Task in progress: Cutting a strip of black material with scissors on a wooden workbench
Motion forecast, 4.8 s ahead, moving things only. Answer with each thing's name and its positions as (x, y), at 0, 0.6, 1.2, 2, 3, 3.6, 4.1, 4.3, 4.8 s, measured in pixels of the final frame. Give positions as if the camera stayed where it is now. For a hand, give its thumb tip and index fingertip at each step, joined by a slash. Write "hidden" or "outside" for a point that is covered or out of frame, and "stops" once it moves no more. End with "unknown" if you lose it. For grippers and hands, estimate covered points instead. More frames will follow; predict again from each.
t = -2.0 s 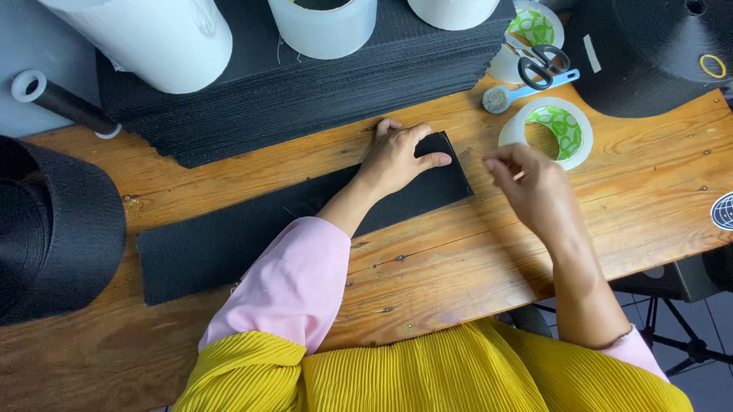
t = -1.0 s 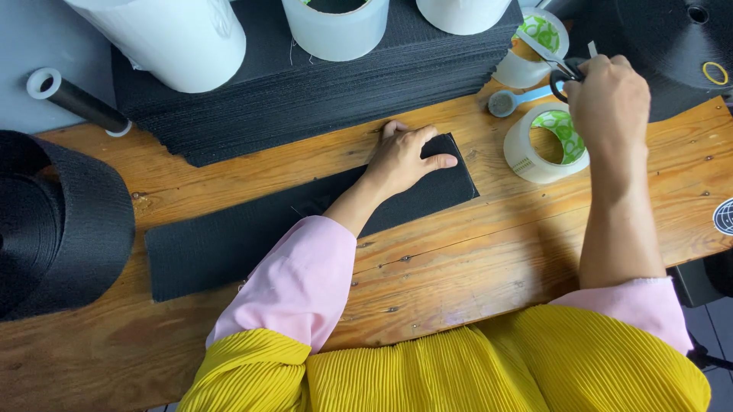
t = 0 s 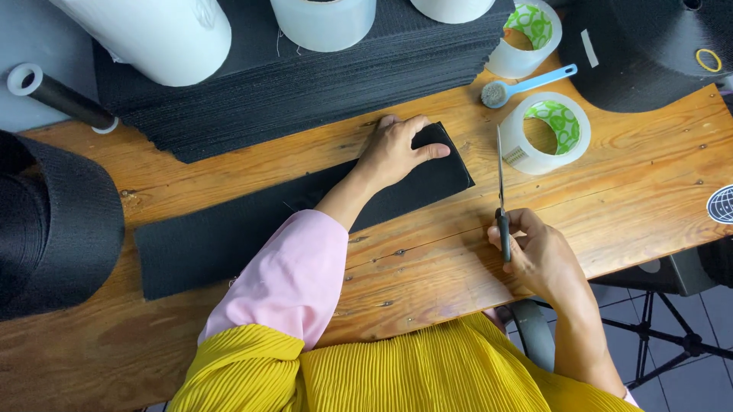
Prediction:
black-handled scissors: (502, 208) (482, 214) (474, 212) (464, 208) stops
left hand: (447, 151)/(427, 131) (447, 142)/(428, 134) (445, 139)/(422, 136) stops
right hand: (484, 233)/(494, 234) (472, 240)/(484, 239) (461, 237)/(477, 239) (451, 230)/(465, 234) stops

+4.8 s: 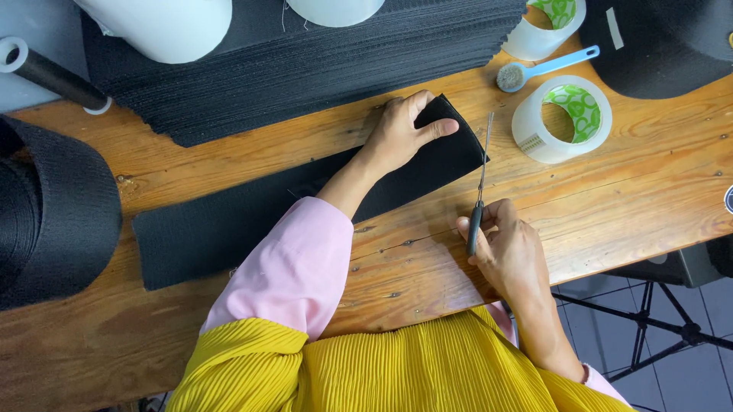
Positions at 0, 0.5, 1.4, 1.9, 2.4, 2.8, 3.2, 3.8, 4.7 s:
black-handled scissors: (480, 197) (479, 198) (482, 199) (484, 199) (483, 199) (484, 199) (485, 201) (492, 200) (496, 200)
right hand: (463, 220)/(480, 225) (459, 222)/(482, 227) (462, 223)/(484, 226) (465, 223)/(487, 229) (466, 225)/(487, 228) (464, 223)/(484, 227) (466, 226)/(487, 231) (481, 232)/(504, 235) (488, 235)/(515, 230)

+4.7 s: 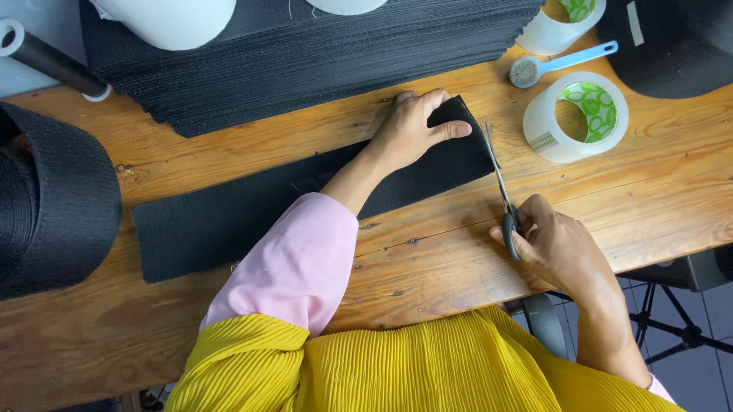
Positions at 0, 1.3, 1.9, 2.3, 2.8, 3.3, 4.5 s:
black-handled scissors: (505, 199) (508, 199) (507, 195) (507, 194) (504, 187) stops
right hand: (495, 235)/(523, 230) (501, 233)/(529, 226) (497, 227)/(527, 220) (498, 228)/(530, 219) (494, 220)/(526, 212) (495, 222)/(528, 216) (497, 215)/(527, 211)

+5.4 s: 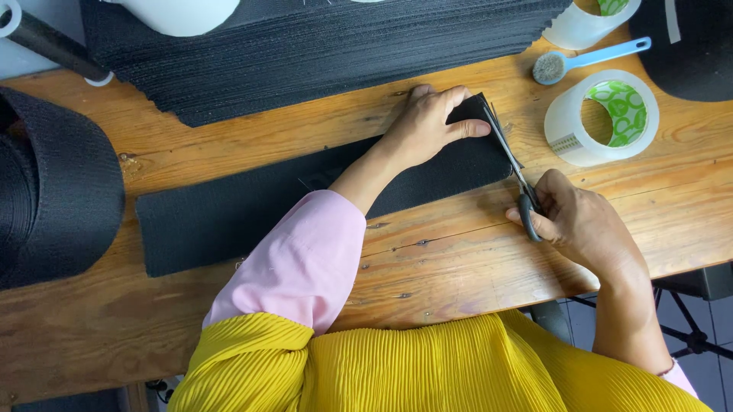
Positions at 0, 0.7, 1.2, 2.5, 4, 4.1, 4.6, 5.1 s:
black-handled scissors: (522, 181) (523, 181) (522, 180) (521, 177) (517, 166) stops
right hand: (514, 215)/(545, 206) (514, 214)/(545, 207) (513, 215)/(541, 205) (512, 211)/(545, 203) (508, 199)/(543, 194) (508, 199)/(543, 192) (510, 200)/(541, 192) (507, 197)/(538, 190)

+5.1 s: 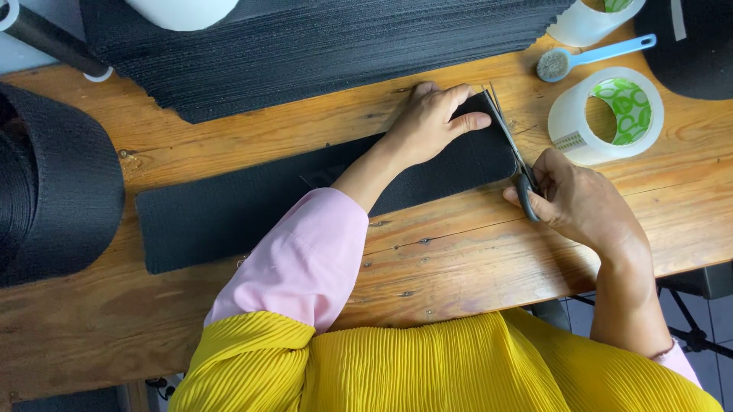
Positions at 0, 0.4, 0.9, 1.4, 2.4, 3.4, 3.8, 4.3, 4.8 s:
black-handled scissors: (519, 161) (518, 160) (521, 161) (518, 157) (517, 150) (516, 147) stops
left hand: (488, 121)/(471, 100) (488, 122)/(471, 101) (488, 122)/(468, 103) (487, 121)/(474, 95) (488, 120)/(473, 98) (489, 123)/(460, 113) (489, 122)/(461, 114) (490, 122)/(463, 113) (489, 122)/(479, 101)
right hand: (510, 195)/(541, 188) (510, 194)/(543, 189) (513, 196)/(544, 189) (508, 190)/(543, 186) (509, 186)/(539, 173) (514, 182)/(541, 171) (519, 182)/(542, 169) (519, 179)/(540, 168) (523, 176)/(539, 165)

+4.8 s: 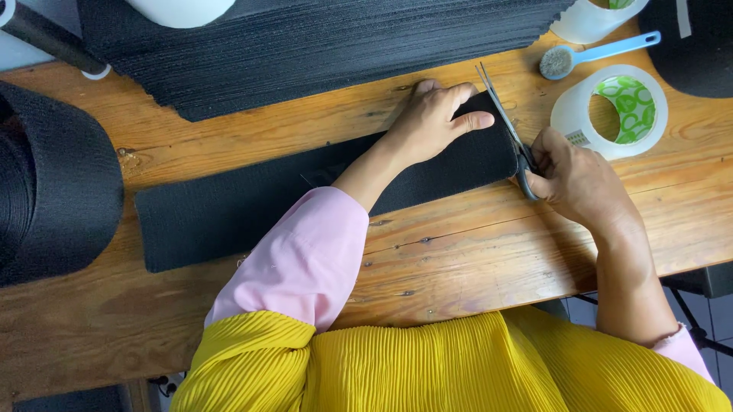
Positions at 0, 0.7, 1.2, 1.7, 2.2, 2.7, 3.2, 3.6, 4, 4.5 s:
black-handled scissors: (517, 141) (517, 139) (516, 138) (556, 118) (535, 94) (516, 101) (585, 71) (533, 122) (531, 128) (528, 134)
left hand: (491, 120)/(481, 99) (492, 120)/(475, 103) (491, 121)/(475, 102) (490, 121)/(475, 92) (492, 121)/(475, 100) (491, 108)/(482, 103) (480, 112)/(464, 110) stops
right hand: (525, 175)/(541, 163) (526, 171)/(541, 159) (528, 169)/(537, 160) (535, 151)/(554, 144) (501, 128)/(531, 92) (496, 127)/(524, 93) (549, 119)/(574, 94) (534, 159)/(536, 141) (526, 164)/(548, 149) (525, 168)/(550, 163)

